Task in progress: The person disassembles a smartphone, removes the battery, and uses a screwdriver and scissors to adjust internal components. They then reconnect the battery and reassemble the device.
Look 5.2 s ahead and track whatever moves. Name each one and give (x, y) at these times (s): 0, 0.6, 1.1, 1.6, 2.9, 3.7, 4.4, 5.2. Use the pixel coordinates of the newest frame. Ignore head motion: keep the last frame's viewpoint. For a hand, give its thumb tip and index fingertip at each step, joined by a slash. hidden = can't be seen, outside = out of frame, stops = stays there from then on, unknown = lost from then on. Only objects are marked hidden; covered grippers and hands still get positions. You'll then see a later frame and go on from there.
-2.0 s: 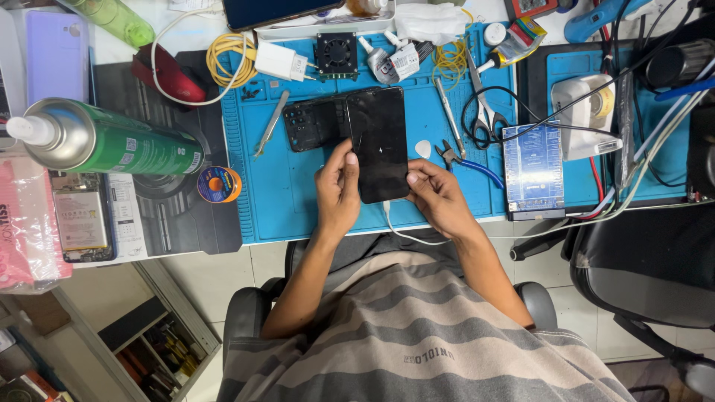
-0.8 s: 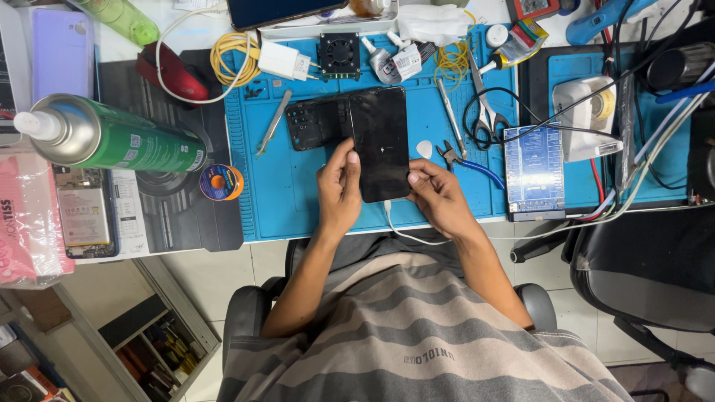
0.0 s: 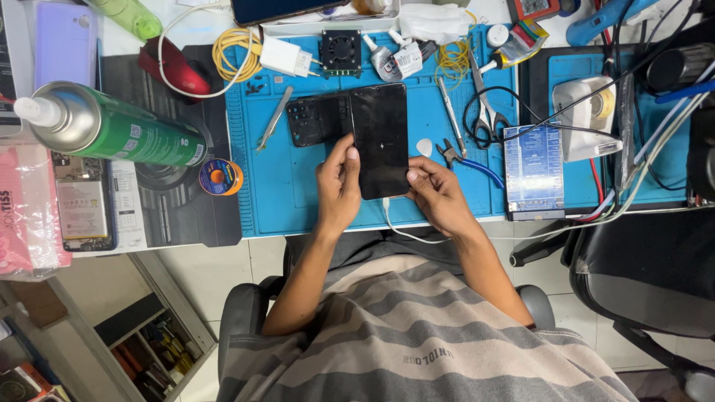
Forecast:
black smartphone with open back: (380, 141) (381, 141) (382, 139) (382, 140) (383, 143) (389, 146) (397, 144) (399, 139)
left hand: (355, 149)/(361, 133) (356, 150)/(363, 134) (357, 149)/(362, 132) (356, 150)/(361, 133) (359, 153)/(363, 137) (415, 185)/(369, 116) (426, 187)/(373, 109) (427, 180)/(374, 107)
right hand: (411, 173)/(399, 168) (413, 171)/(398, 167) (412, 169)/(398, 163) (413, 171)/(401, 167) (416, 175)/(407, 169) (431, 174)/(430, 163) (424, 164)/(427, 154) (427, 158)/(431, 148)

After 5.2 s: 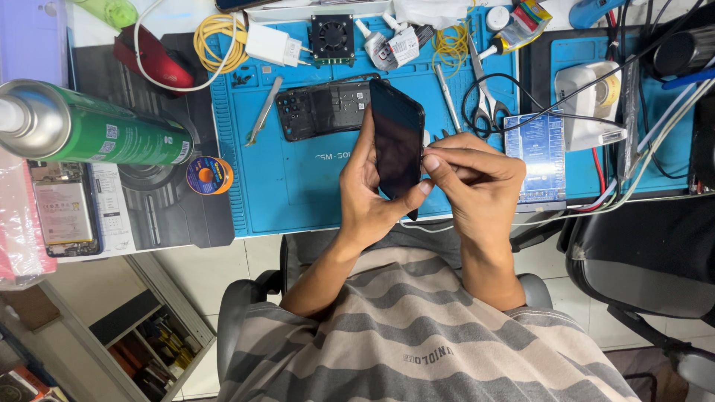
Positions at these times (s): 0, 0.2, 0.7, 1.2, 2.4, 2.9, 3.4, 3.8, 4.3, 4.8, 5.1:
black smartphone with open back: (398, 140) (398, 140) (398, 140) (399, 140) (399, 141) (397, 143) (399, 143) (399, 143) (399, 146) (397, 159) (396, 169)
left hand: (427, 182)/(370, 105) (427, 183)/(371, 105) (428, 182)/(373, 104) (431, 183)/(374, 103) (432, 182)/(375, 105) (429, 183)/(374, 105) (429, 182)/(375, 105) (430, 183)/(374, 106) (429, 187)/(374, 110) (426, 201)/(374, 120) (426, 214)/(374, 129)
right hand: (426, 159)/(431, 149) (427, 159)/(431, 149) (427, 158)/(430, 148) (427, 159)/(432, 149) (428, 159)/(432, 149) (428, 160)/(430, 150) (427, 160)/(430, 150) (427, 160)/(432, 150) (428, 162)/(432, 153) (426, 176)/(430, 166) (426, 187)/(431, 175)

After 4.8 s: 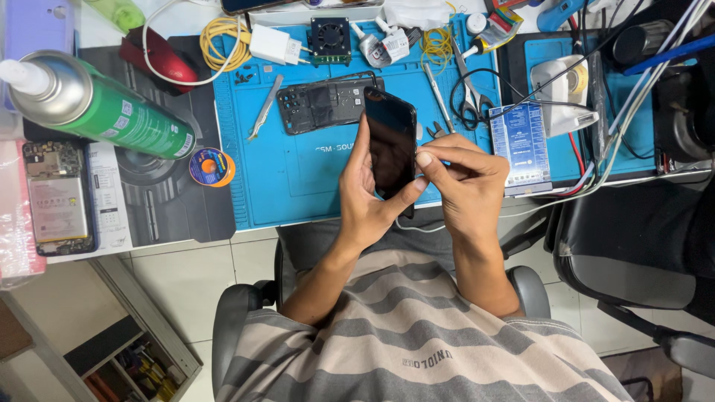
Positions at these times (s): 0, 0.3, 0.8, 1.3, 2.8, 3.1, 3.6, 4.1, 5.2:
black smartphone with open back: (391, 144) (391, 158) (392, 150) (378, 107) (371, 113) (377, 122) (364, 147) (359, 159) (344, 162)
white charging cable: (428, 230) (428, 230) (428, 230) (428, 230) (520, 209) (521, 205) (460, 194) hidden hidden
left hand: (422, 181)/(367, 109) (422, 192)/(367, 116) (424, 183)/(368, 110) (416, 148)/(354, 81) (405, 129)/(354, 91) (410, 147)/(369, 93) (384, 193)/(355, 117) (372, 196)/(338, 135) (347, 199)/(310, 151)
right hand: (419, 159)/(423, 149) (421, 169)/(424, 157) (420, 159)/(424, 149) (410, 125)/(412, 114) (420, 170)/(414, 166) (425, 171)/(422, 164) (443, 193)/(445, 181) (469, 233)/(479, 214) (391, 165)/(389, 127)

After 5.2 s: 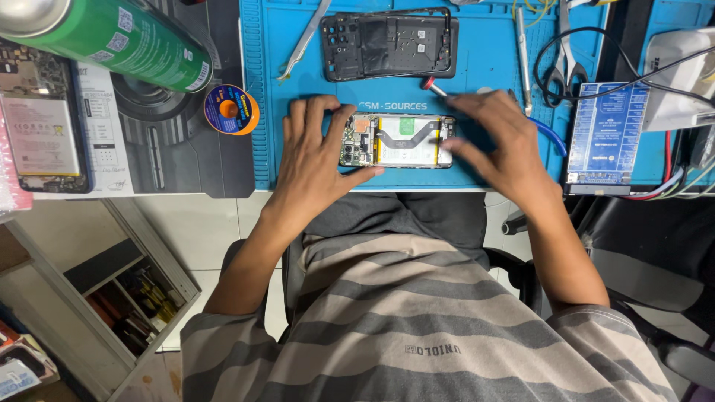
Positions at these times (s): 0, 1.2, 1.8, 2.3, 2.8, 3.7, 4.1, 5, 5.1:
strip of clear tape: hidden hidden hidden (677, 127) (658, 123) (503, 128) (437, 114) (446, 110) (446, 109)
left hand: (381, 173)/(349, 110) (649, 135)/(659, 93) (658, 125)/(657, 93) (647, 119)/(654, 86) (651, 119)/(654, 83) (499, 120)/(498, 110) (411, 115)/(436, 100) (436, 127)/(440, 115) (435, 123)/(441, 113)
right hand: (443, 145)/(453, 99) (670, 83)/(671, 89) (673, 88)/(664, 91) (695, 136)/(680, 139) (659, 133)/(657, 143) (504, 140)/(509, 128) (444, 134)/(446, 114) (461, 137)/(456, 123) (461, 137)/(456, 120)

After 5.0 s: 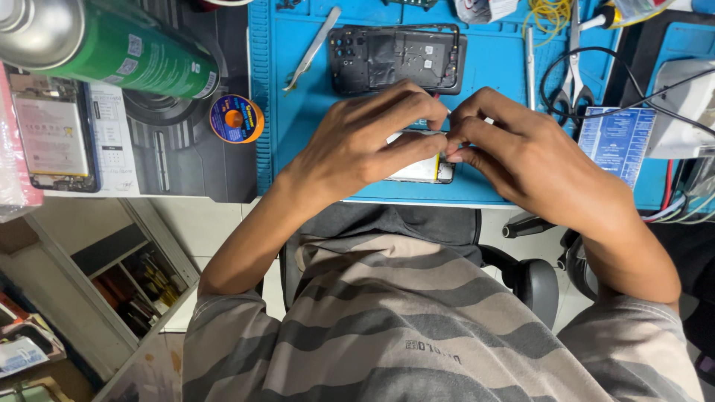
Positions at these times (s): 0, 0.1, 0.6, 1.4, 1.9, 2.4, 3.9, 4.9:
strip of clear tape: (447, 132) (447, 131) (455, 126) (426, 136) (423, 128) (421, 126) (411, 139) (412, 138)
left hand: (436, 148)/(441, 138) (435, 144)/(441, 136) (433, 159)/(440, 145) (395, 140)/(398, 137) (402, 135)/(403, 124) (405, 129)/(400, 116) (384, 140)/(391, 139) (377, 157)/(386, 144)
right hand: (461, 159)/(456, 144) (461, 159)/(457, 142) (473, 163)/(471, 139) (444, 141)/(425, 102) (447, 127)/(436, 122) (443, 136)/(439, 121) (434, 141)/(430, 135) (450, 158)/(429, 140)

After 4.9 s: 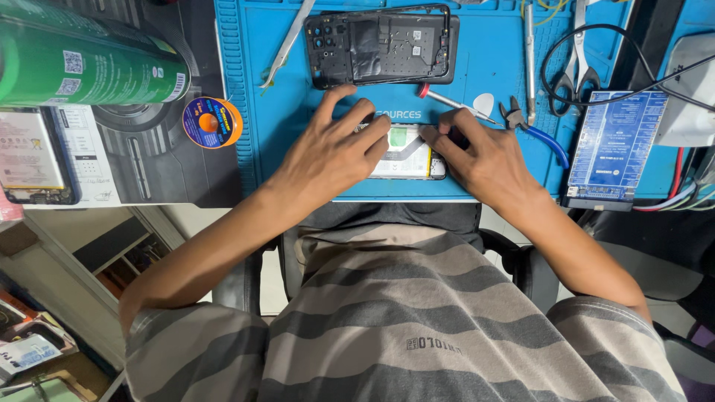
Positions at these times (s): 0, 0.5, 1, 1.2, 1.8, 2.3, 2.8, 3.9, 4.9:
black-handled scissors: (578, 61) (578, 61) (578, 61) (578, 61) (578, 61) (578, 61) (578, 61) (587, 45) hidden
strip of clear tape: (404, 127) (408, 125) (411, 124) (412, 125) (422, 130) (424, 127) (425, 124) hidden hidden
left hand: (367, 150)/(376, 135) (364, 151)/(368, 141) (372, 147)/(383, 128) (378, 146)/(392, 128) (402, 143)/(408, 135) (416, 132)/(408, 132) (410, 134)/(412, 127) (386, 140)/(395, 132) (390, 137)/(394, 130)
right hand: (447, 147)/(423, 129) (459, 158)/(430, 132) (444, 139)/(435, 117) (434, 140)/(430, 124) (436, 135)/(438, 125) (437, 144)/(435, 129) (582, 92)/(601, 82) (602, 60)/(635, 40) unknown

